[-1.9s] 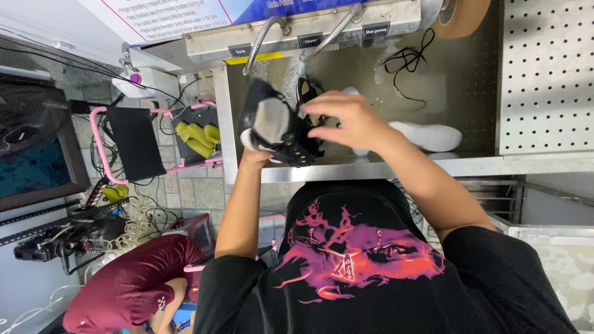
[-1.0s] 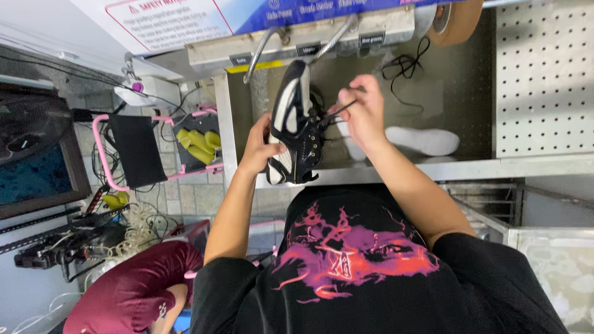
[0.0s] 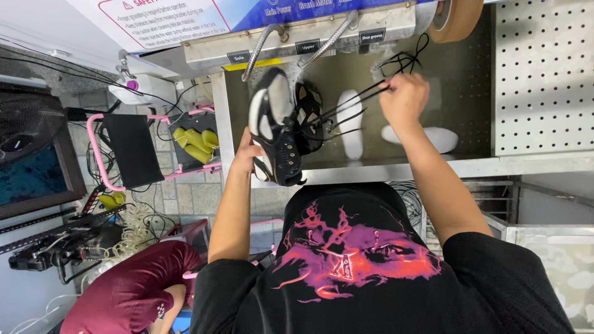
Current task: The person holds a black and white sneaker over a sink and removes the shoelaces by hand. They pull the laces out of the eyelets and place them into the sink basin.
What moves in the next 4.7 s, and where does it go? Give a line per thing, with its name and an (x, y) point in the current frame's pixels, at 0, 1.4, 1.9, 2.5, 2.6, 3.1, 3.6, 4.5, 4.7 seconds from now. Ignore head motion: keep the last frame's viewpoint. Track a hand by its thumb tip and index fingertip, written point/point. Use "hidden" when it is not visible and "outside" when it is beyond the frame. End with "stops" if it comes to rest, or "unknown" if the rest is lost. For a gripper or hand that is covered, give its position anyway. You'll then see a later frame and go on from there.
black and white sneaker: (275, 128) (274, 127) (291, 126) (306, 126) (307, 128) (285, 120) (275, 111) (283, 127) (291, 124)
black shoelace: (348, 104) (359, 105) (307, 121) (333, 116) (332, 121) (338, 118) (359, 108) (307, 122) (305, 122)
left hand: (262, 151)/(267, 120) (263, 145)/(265, 117) (280, 146)/(285, 116) (296, 150)/(293, 124) (297, 149)/(291, 124) (283, 139)/(264, 126) (278, 134)/(254, 122) (273, 150)/(277, 116) (278, 147)/(280, 111)
right hand: (386, 83)/(391, 88) (409, 88)/(408, 87) (319, 133)/(316, 124) (339, 112)/(340, 109) (338, 121)/(339, 116) (372, 120)/(368, 108) (439, 85)/(437, 88) (303, 127)/(302, 114) (310, 118)/(310, 113)

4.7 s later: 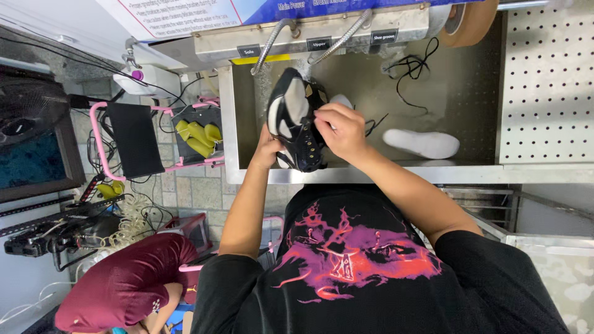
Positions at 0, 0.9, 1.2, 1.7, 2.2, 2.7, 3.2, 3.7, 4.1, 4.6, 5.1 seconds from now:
black and white sneaker: (295, 122) (288, 123) (290, 122) (281, 128) (292, 128) (275, 125) (291, 128) (305, 129) (309, 130) (298, 132) (295, 132)
black shoelace: (311, 121) (333, 114) (326, 116) (363, 105) (326, 125) (344, 115) (304, 119) (328, 117) (340, 115) (345, 110) (325, 124)
left hand: (281, 145)/(285, 109) (275, 140)/(285, 113) (275, 142)/(287, 113) (268, 147)/(279, 120) (277, 147)/(289, 118) (265, 138)/(275, 116) (278, 146)/(294, 122) (289, 145)/(299, 123) (292, 148)/(307, 125) (280, 142)/(289, 123) (278, 145)/(289, 127)
right hand: (316, 117)/(317, 112) (338, 108)/(344, 101) (326, 115)/(326, 113) (420, 87)/(426, 90) (315, 126)/(316, 124) (372, 105)/(370, 98) (307, 124)/(308, 113) (341, 112)/(342, 110) (345, 94)/(346, 87) (369, 73)/(361, 76) (317, 126)/(322, 124)

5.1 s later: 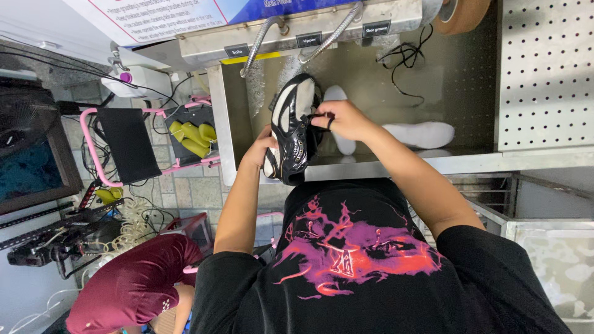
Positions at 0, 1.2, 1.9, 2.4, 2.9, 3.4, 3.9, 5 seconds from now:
black and white sneaker: (292, 128) (291, 129) (273, 131) (285, 128) (299, 124) (305, 128) stops
black shoelace: (323, 119) (325, 114) (364, 92) (319, 118) (317, 120) (324, 130) (322, 122) (326, 120)
left hand: (276, 142)/(286, 123) (276, 142)/(285, 121) (262, 140)/(272, 122) (270, 149)/(280, 120) (286, 146)/(293, 117) (292, 150)/(297, 122) (295, 153)/(296, 119) (302, 146)/(295, 115)
right hand: (315, 121)/(319, 119) (334, 114)/(328, 110) (408, 76)/(407, 73) (331, 126)/(330, 114) (318, 130)/(323, 120) (326, 141)/(326, 133) (324, 124)/(323, 117) (326, 128)/(328, 118)

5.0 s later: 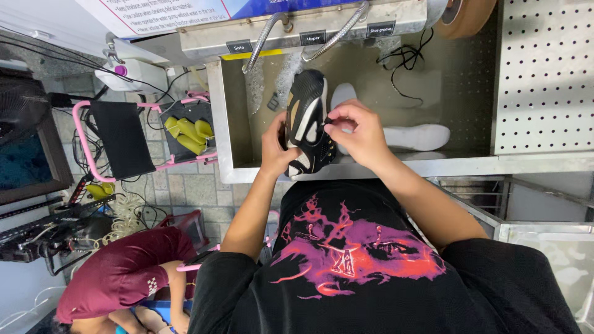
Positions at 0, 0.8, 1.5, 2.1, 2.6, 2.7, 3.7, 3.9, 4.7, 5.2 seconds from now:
black and white sneaker: (308, 124) (295, 140) (295, 139) (296, 137) (308, 125) (309, 123) (304, 128) (303, 122) (304, 127) (299, 126)
black shoelace: (328, 121) (316, 148) (315, 144) (322, 144) (321, 134) (323, 133) (325, 138) (324, 128) (323, 141) (321, 132)
left hand: (302, 146)/(295, 114) (266, 119)/(292, 110) (313, 162)/(298, 133) (314, 162)/(288, 126) (322, 167)/(294, 119) (318, 145)/(309, 124) (314, 167)/(264, 100) (322, 154)/(269, 106) (329, 164)/(275, 129) (321, 157)/(264, 122)
right hand: (328, 128)/(330, 118) (319, 158)/(324, 127) (319, 153)/(322, 112) (327, 150)/(325, 136) (325, 138)/(329, 116) (326, 140)/(326, 116) (331, 141)/(335, 134) (325, 132)/(337, 116) (328, 144)/(336, 102) (324, 136)/(342, 88)

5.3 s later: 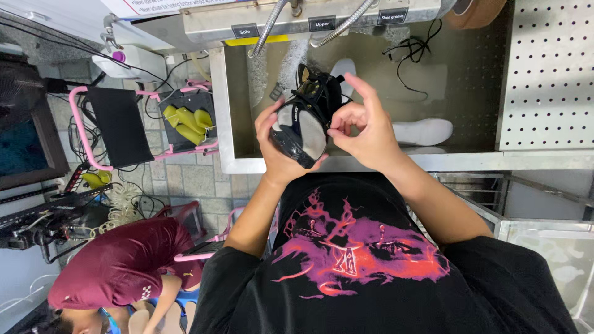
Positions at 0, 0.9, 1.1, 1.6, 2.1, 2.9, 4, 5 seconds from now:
black and white sneaker: (304, 119) (288, 113) (283, 112) (279, 117) (290, 110) (287, 108) (292, 114) (252, 115)
black shoelace: (328, 129) (350, 99) (383, 85) (360, 92) (327, 107) (353, 97) (358, 96) (400, 77)
left hand: (328, 153)/(274, 115) (298, 131)/(258, 97) (289, 127)/(252, 95) (285, 136)/(249, 99) (299, 131)/(262, 92) (294, 130)/(260, 92) (303, 140)/(261, 97) (263, 131)/(219, 110)
right hand: (331, 133)/(350, 77) (392, 97)/(399, 74) (469, 65)/(480, 55) (412, 88)/(410, 80) (331, 119)/(337, 115) (391, 106)/(391, 104) (317, 129)/(324, 118) (395, 79)/(399, 77)

